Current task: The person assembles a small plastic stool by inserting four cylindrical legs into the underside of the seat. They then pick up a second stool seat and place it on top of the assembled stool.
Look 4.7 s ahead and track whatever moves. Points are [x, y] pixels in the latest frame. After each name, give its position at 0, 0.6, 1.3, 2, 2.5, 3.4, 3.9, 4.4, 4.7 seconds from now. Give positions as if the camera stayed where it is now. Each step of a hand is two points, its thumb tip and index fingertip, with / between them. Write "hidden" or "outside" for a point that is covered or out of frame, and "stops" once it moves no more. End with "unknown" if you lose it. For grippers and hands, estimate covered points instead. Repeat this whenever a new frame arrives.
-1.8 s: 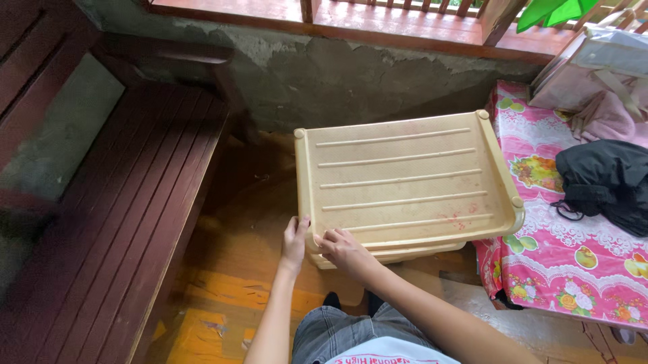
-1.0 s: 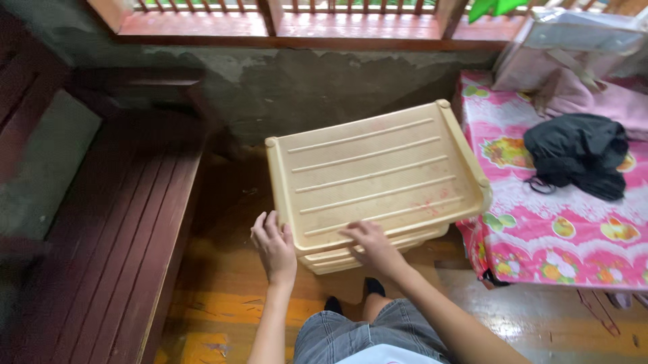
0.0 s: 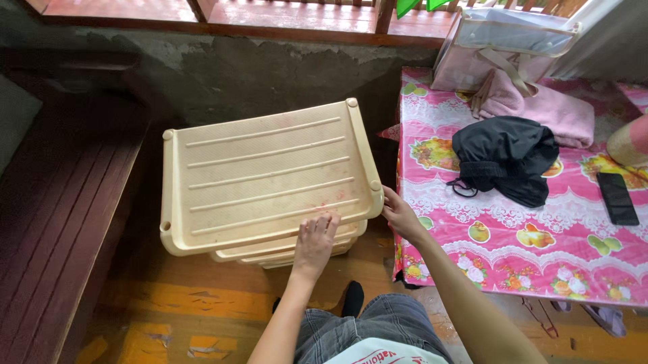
beige plastic tiered rack: [269, 182] [262, 191] [269, 196] [266, 191] [267, 189] [270, 193] [263, 201] [242, 220] [243, 217]
left hand: [328, 232]/[335, 214] [302, 257]/[317, 240] [323, 263]/[336, 248] [338, 252]/[338, 239] [337, 249]/[336, 236] [272, 244]/[266, 247] [242, 249]/[238, 246] [198, 267]/[200, 259] [226, 284]/[228, 272]
right hand: [378, 205]/[376, 187] [363, 226]/[358, 216] [370, 234]/[366, 221] [370, 213]/[358, 216] [369, 211]/[362, 220] [364, 235]/[361, 222] [343, 271]/[336, 261] [323, 282]/[312, 263] [351, 216]/[355, 200]

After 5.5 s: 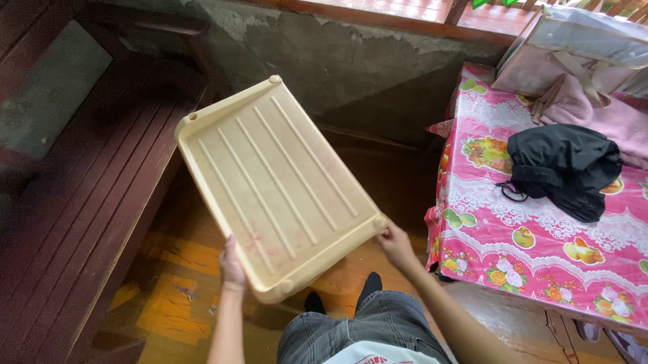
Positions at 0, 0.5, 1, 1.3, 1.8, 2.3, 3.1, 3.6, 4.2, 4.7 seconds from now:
beige plastic tiered rack: [277, 189] [263, 195] [256, 194] [259, 194] [263, 193] [264, 196] [307, 178] [309, 177] [311, 187] [311, 182]
left hand: [229, 236]/[244, 232] [224, 245]/[219, 252] [226, 247]/[204, 246] [228, 248]/[207, 246] [227, 266]/[244, 255] [232, 284]/[240, 273] [227, 240]/[239, 236] [268, 255]/[262, 252] [220, 227]/[221, 224] [269, 252]/[257, 252]
right hand: [375, 233]/[372, 223] [364, 200]/[349, 209] [350, 202]/[350, 213] [351, 201]/[347, 211] [353, 206]/[344, 210] [355, 212]/[343, 217] [369, 242]/[358, 241] [366, 204]/[358, 211] [334, 246]/[331, 261] [378, 183]/[375, 186]

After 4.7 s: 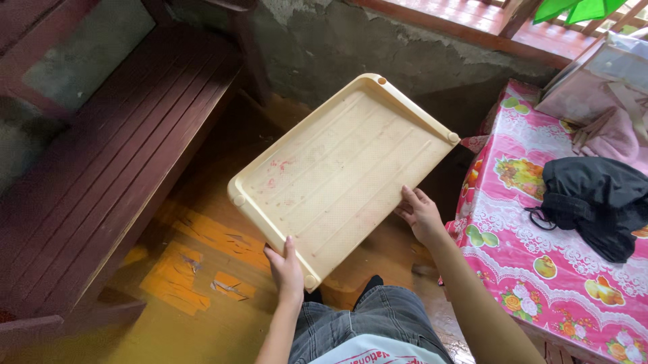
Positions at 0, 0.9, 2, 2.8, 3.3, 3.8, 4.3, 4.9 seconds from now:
beige plastic tiered rack: [339, 176] [339, 181] [351, 178] [353, 175] [351, 175] [345, 178] [352, 173] [355, 181]
left hand: [288, 239]/[275, 237] [248, 181]/[247, 176] [243, 181]/[231, 180] [250, 182]/[240, 183] [244, 180]/[240, 178] [230, 153]/[239, 175] [240, 155]/[250, 178] [247, 170]/[261, 182]
right hand: [406, 187]/[401, 190] [375, 240]/[365, 245] [445, 247]/[439, 249] [449, 228]/[458, 217] [381, 231]/[379, 217] [329, 214]/[322, 202] [339, 203]/[338, 194] [443, 240]/[453, 246]

